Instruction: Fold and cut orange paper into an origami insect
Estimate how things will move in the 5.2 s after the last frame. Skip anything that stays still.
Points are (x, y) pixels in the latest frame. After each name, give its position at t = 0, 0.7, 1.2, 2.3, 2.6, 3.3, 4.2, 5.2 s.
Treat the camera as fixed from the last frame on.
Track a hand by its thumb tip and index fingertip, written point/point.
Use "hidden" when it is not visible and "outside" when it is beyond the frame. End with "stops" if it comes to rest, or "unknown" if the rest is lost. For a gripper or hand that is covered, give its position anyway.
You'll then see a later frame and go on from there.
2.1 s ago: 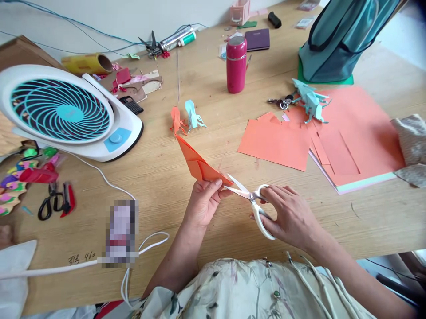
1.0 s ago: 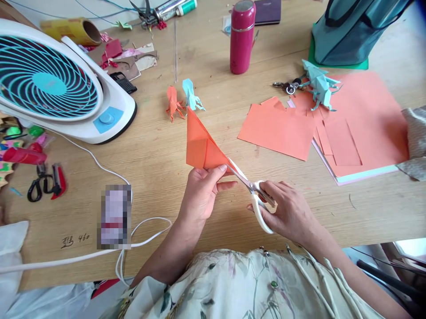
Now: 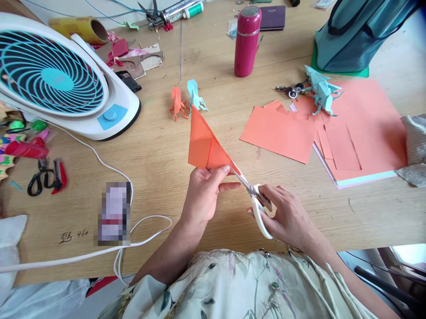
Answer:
folded orange paper: (206, 147) (206, 146) (205, 146) (209, 149) (210, 148) (211, 149) (211, 151) (213, 161)
left hand: (233, 167)/(229, 165) (233, 165)/(229, 163) (232, 165)/(230, 163) (235, 169)/(231, 165) (235, 169)/(232, 165) (237, 171)/(234, 166) (234, 171)/(232, 161) (216, 167)/(215, 171)
right hand: (252, 206)/(264, 208) (252, 205)/(257, 204) (252, 205)/(265, 211) (249, 203)/(263, 209) (249, 203)/(265, 210) (248, 204)/(263, 208) (249, 205)/(265, 212) (244, 213)/(247, 216)

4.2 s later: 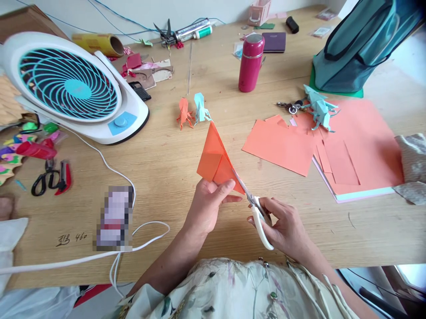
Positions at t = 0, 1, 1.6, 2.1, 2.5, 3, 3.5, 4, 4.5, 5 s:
folded orange paper: (216, 161) (217, 171) (219, 173) (219, 173) (221, 176) (221, 178) (225, 184) (226, 188) (223, 193) (226, 197)
white-handled scissors: (253, 202) (250, 208) (249, 208) (249, 208) (249, 208) (249, 207) (249, 207) (248, 207) stops
left hand: (237, 181)/(235, 172) (220, 177)/(218, 181) (220, 179)/(219, 188) (220, 181)/(220, 188) (222, 183)/(222, 190) (221, 184)/(222, 190) (225, 189)/(225, 196) (227, 185)/(222, 196) (220, 174)/(209, 190) (221, 177)/(208, 193)
right hand: (250, 215)/(266, 223) (245, 223)/(248, 227) (242, 220)/(246, 225) (242, 219)/(249, 226) (243, 218)/(246, 224) (240, 218)/(244, 222) (239, 219)/(249, 223) (241, 218)/(249, 225) (236, 221)/(244, 225) (235, 221)/(241, 226)

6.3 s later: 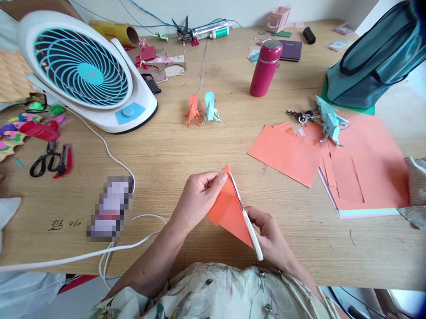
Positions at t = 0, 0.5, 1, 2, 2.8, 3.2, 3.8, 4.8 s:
folded orange paper: (229, 208) (233, 216) (233, 215) (233, 217) (217, 187) (210, 180) (215, 187) (233, 213)
white-handled scissors: (244, 211) (244, 209) (243, 208) (244, 208) (316, 192) (325, 193) stops
left hand: (226, 176)/(211, 194) (230, 179)/(216, 198) (229, 179)/(215, 197) (231, 180)/(216, 198) (210, 167)/(205, 179) (201, 163)/(199, 169) (206, 170)/(202, 181) (226, 198)/(226, 204)
right hand: (234, 225)/(242, 231) (234, 222)/(236, 228) (235, 220)/(234, 227) (235, 219)/(238, 227) (316, 202)/(323, 204) (275, 196)/(275, 189) (273, 181)/(267, 172) (234, 200)/(235, 191)

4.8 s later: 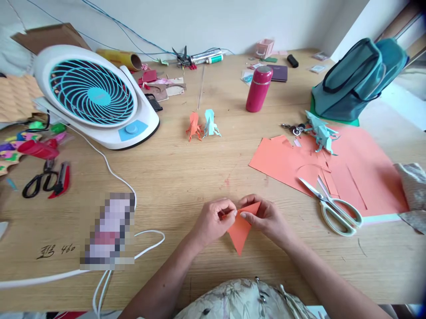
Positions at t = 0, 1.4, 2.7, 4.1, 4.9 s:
folded orange paper: (241, 227) (235, 225) (243, 207) (241, 209) (237, 210)
left hand: (233, 211)/(232, 218) (235, 208)/(230, 217) (232, 204)/(237, 197) stops
right hand: (241, 213)/(240, 204) (238, 223)/(252, 224) (252, 199)/(253, 206) (253, 202)/(246, 202) (244, 214)/(236, 208)

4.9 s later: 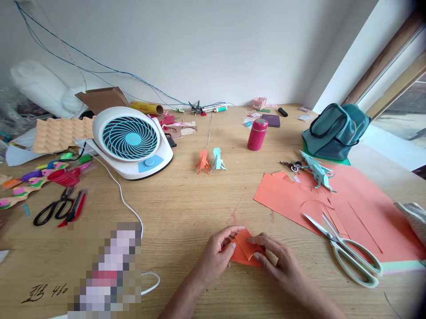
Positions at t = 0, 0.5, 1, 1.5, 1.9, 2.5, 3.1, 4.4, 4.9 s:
folded orange paper: (246, 248) (244, 248) (246, 240) (245, 236) (250, 239) (258, 257) (254, 259) (252, 270) (253, 269)
left hand: (238, 246)/(244, 230) (235, 248)/(246, 230) (231, 232)/(242, 224) (241, 249)/(247, 225) (242, 245)/(248, 233) (248, 256)/(253, 251) (243, 252)/(251, 252) (240, 254)/(247, 260) (243, 257)/(248, 263)
right hand: (254, 253)/(245, 245) (253, 260)/(242, 243) (258, 238)/(249, 231) (260, 240)/(252, 227) (257, 247)/(251, 231) (255, 263)/(246, 238) (253, 266)/(249, 250) (257, 278)/(250, 261) (255, 292)/(252, 264)

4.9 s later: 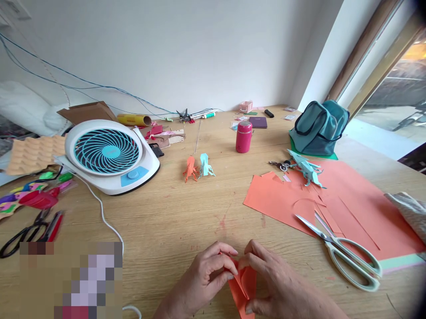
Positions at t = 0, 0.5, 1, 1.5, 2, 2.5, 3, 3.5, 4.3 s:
folded orange paper: (244, 285) (242, 285) (240, 281) (241, 274) (238, 260) (242, 277) (248, 288) stops
left hand: (231, 272)/(238, 279) (229, 273)/(237, 279) (219, 264)/(231, 267) (218, 259)/(228, 260) (221, 252)/(228, 252) (226, 261)/(236, 259) (248, 291)/(249, 278) (245, 279)/(247, 275) (253, 288)/(247, 280)
right hand: (248, 313)/(243, 279) (249, 293)/(248, 289) (250, 282)/(250, 288) (252, 278)/(251, 277) (252, 264)/(248, 265) (254, 275)/(252, 277) (257, 279)/(253, 279) (260, 273)/(254, 277) (261, 279)/(260, 283)

